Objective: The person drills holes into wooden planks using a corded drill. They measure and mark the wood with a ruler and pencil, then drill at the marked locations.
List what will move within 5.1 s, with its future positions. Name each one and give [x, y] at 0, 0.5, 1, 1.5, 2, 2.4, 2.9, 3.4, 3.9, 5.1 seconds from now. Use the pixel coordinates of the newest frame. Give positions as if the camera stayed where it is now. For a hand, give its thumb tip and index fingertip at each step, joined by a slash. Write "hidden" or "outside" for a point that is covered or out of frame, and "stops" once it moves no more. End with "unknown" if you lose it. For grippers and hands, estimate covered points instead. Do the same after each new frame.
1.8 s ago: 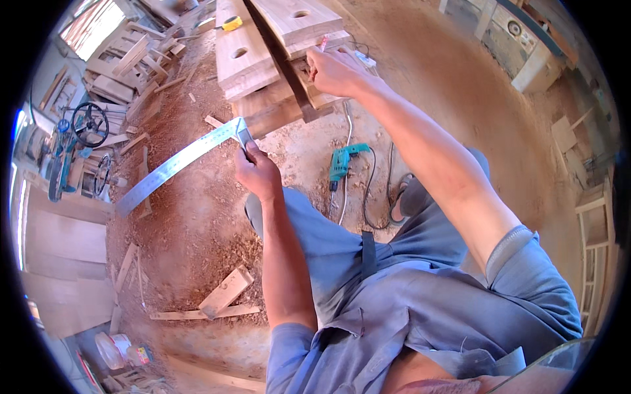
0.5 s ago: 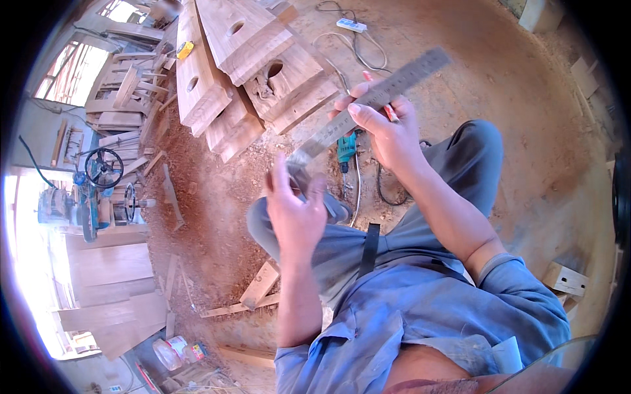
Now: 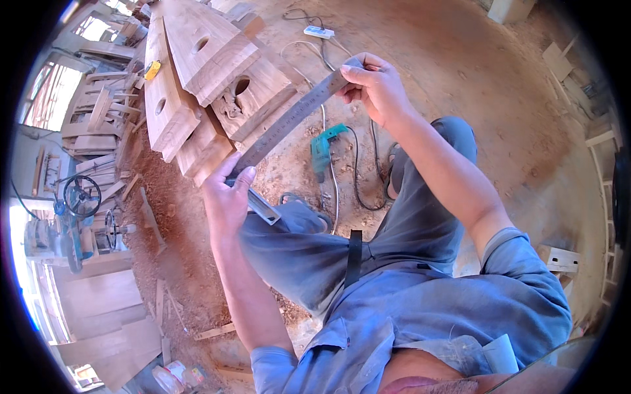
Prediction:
metal try square ruler: [281, 128] [279, 115] [281, 113] [282, 113] [279, 114] [274, 119] [270, 124] [271, 124] [271, 125] [279, 115]
red pencil: hidden hidden hidden hidden [403, 43] [330, 74] [311, 93] [306, 95] [306, 95] [352, 53]
left hand: [254, 170]/[242, 154] [246, 163]/[235, 149] [246, 162]/[237, 153] [246, 161]/[237, 153] [249, 158]/[238, 154] [250, 157]/[239, 153] [251, 158]/[240, 153] [251, 158]/[240, 151] [251, 158]/[240, 150] [245, 160]/[236, 156]
right hand: [342, 69]/[344, 70] [331, 69]/[339, 72] [330, 69]/[339, 72] [329, 67]/[336, 70] [379, 28]/[366, 33] [309, 83]/[307, 80] [295, 102]/[295, 100] [292, 107]/[289, 103] [291, 107]/[288, 104] [334, 57]/[332, 51]

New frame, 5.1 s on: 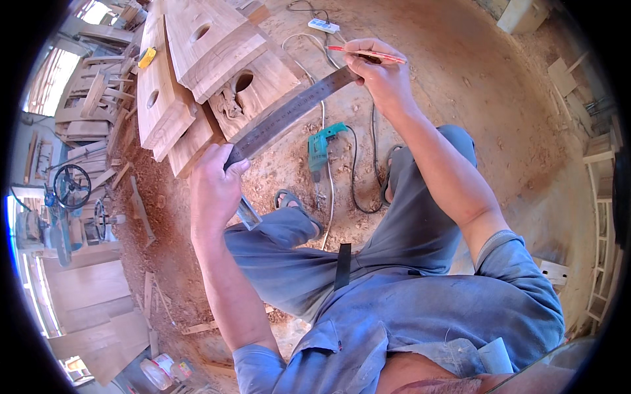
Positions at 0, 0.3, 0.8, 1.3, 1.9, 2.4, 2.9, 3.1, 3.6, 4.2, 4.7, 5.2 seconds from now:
metal try square ruler: [282, 117] [281, 117] [281, 116] [280, 117] [278, 119] [278, 119] [287, 138] [289, 146] [279, 160] [198, 76] [194, 78] [193, 79]
red pencil: [367, 54] [366, 52] [366, 53] [366, 52] [367, 52] [368, 52] [374, 56] [377, 62] [373, 124] [360, 179] [332, 167] [293, 139]
left hand: [243, 164]/[233, 159] [243, 165]/[233, 161] [241, 165]/[232, 161] [244, 163]/[233, 159] [246, 162]/[236, 152] [247, 162]/[235, 155] [261, 184]/[233, 167] [272, 213]/[243, 202] [241, 228]/[236, 218] [228, 158]/[230, 152] stops
right hand: [346, 57]/[344, 50] [346, 56]/[342, 49] [345, 56]/[342, 50] [346, 56]/[344, 49] [347, 56]/[345, 49] [348, 56]/[346, 48] [355, 60]/[354, 54] [358, 67]/[356, 60] [415, 128]/[359, 112] [369, 174]/[354, 170] [331, 179]/[324, 165] [308, 168]/[295, 138]

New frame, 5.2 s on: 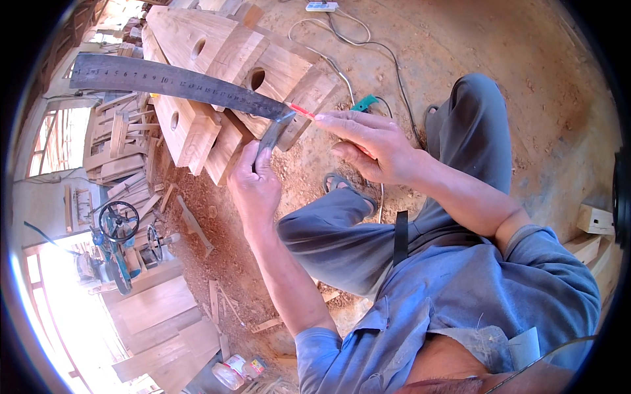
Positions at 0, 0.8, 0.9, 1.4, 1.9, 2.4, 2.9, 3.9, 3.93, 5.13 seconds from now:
metal try square ruler: [207, 91] [199, 94] [193, 98] [324, 132] [311, 118] [306, 135] [279, 137] [269, 145] [269, 145] [265, 152]
red pencil: [320, 120] [340, 104] [362, 104] [373, 73] [378, 52] [360, 48] [328, 62] stops
left hand: [265, 149]/[263, 145] [266, 154]/[262, 146] [266, 163]/[260, 153] [284, 195]/[268, 193] [286, 187]/[274, 180] [273, 187]/[263, 177] [246, 193]/[238, 187] [242, 199]/[233, 193] stops
right hand: [343, 145]/[322, 119] [350, 132]/[333, 99] [363, 128]/[347, 101] [379, 98]/[375, 70] [397, 62]/[390, 47] [368, 48]/[364, 47] [332, 64]/[337, 69] [325, 73]/[333, 77] [325, 73]/[333, 77] [325, 68]/[331, 72]

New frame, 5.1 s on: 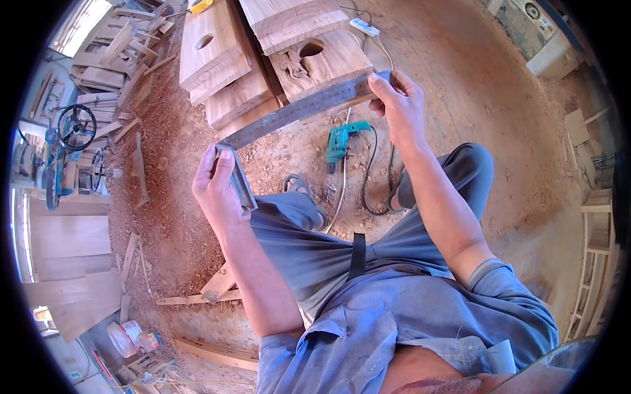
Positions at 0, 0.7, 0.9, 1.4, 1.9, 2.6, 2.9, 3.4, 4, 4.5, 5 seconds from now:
metal try square ruler: [291, 113] [221, 201] [234, 252] hidden hidden hidden [266, 279] stops
teal corded drill: [338, 142] [338, 142] [338, 142] [348, 120] [356, 104] [387, 134] [457, 181] [477, 337] [452, 254] [444, 212] [451, 206]
left hand: [223, 151]/[217, 142] [215, 238]/[224, 240] [229, 273]/[233, 267] [247, 263]/[255, 258] [222, 225]/[213, 227] [324, 174]/[318, 170] [398, 142]/[408, 149] [415, 208]/[409, 189] [391, 187]/[390, 178] [368, 157]/[372, 154] [382, 152]/[384, 161]
right hand: [371, 76]/[372, 82] [363, 218]/[362, 215] [363, 222]/[362, 216] [360, 150]/[363, 141] [364, 138]/[364, 126] [396, 164]/[400, 166] [444, 212]/[451, 205] [388, 262]/[393, 236] [372, 243]/[376, 234] [373, 241]/[378, 228] [371, 246]/[374, 233]

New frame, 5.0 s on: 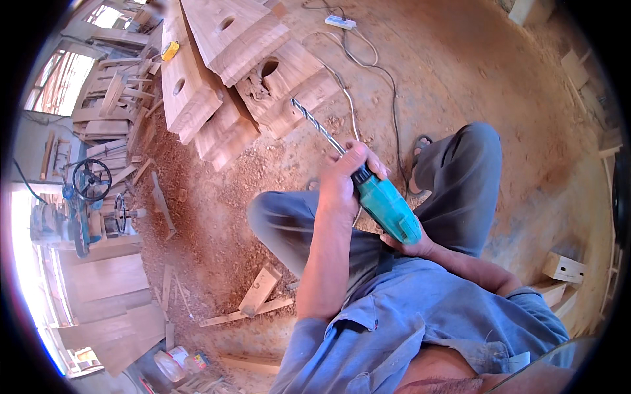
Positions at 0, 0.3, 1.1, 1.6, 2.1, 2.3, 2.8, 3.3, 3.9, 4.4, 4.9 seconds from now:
teal corded drill: [379, 197] [385, 199] [376, 197] [373, 202] [366, 207] [369, 207] [379, 210] [384, 210] [400, 202] [399, 200] [397, 196]
left hand: [357, 146]/[365, 154] [378, 153]/[371, 151] [365, 150]/[360, 146] [359, 156]/[359, 147] [347, 169]/[360, 145] [345, 166]/[363, 137] [380, 190]/[377, 177] [382, 186]/[382, 177] [355, 151]/[386, 155] [359, 145]/[380, 158] [361, 144]/[378, 161]
right hand: [381, 238]/[383, 225] [385, 242]/[387, 228] [382, 240]/[382, 225] [379, 243]/[377, 224] [369, 246]/[369, 221] [375, 245]/[375, 221] [384, 251]/[384, 222] [392, 259]/[391, 228] [410, 258]/[410, 240] [404, 252]/[407, 234] [399, 245]/[401, 232]

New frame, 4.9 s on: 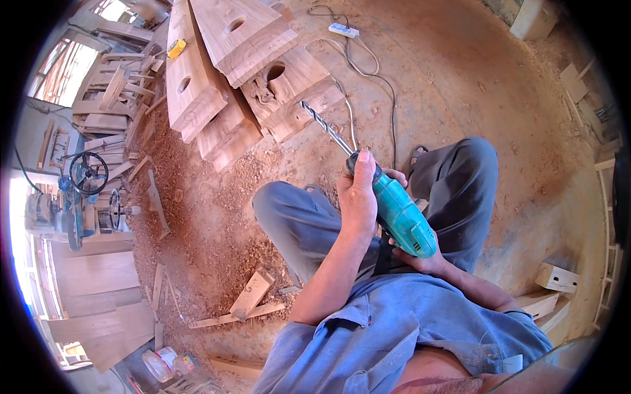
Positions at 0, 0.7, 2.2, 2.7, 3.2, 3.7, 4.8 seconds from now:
teal corded drill: [394, 204] [389, 202] [409, 210] [412, 210] [409, 217] [403, 208] [395, 209]
left hand: [362, 151]/[378, 169] [362, 151]/[372, 168] [395, 185]/[407, 171] [395, 186]/[409, 172] [382, 187]/[408, 168] [396, 184]/[397, 170] [390, 187]/[388, 176]
right hand: [394, 252]/[397, 239] [388, 252]/[385, 232] [412, 265]/[413, 248] [416, 270]/[417, 255] [419, 270]/[419, 258] [401, 259]/[397, 241] [393, 264]/[384, 245]

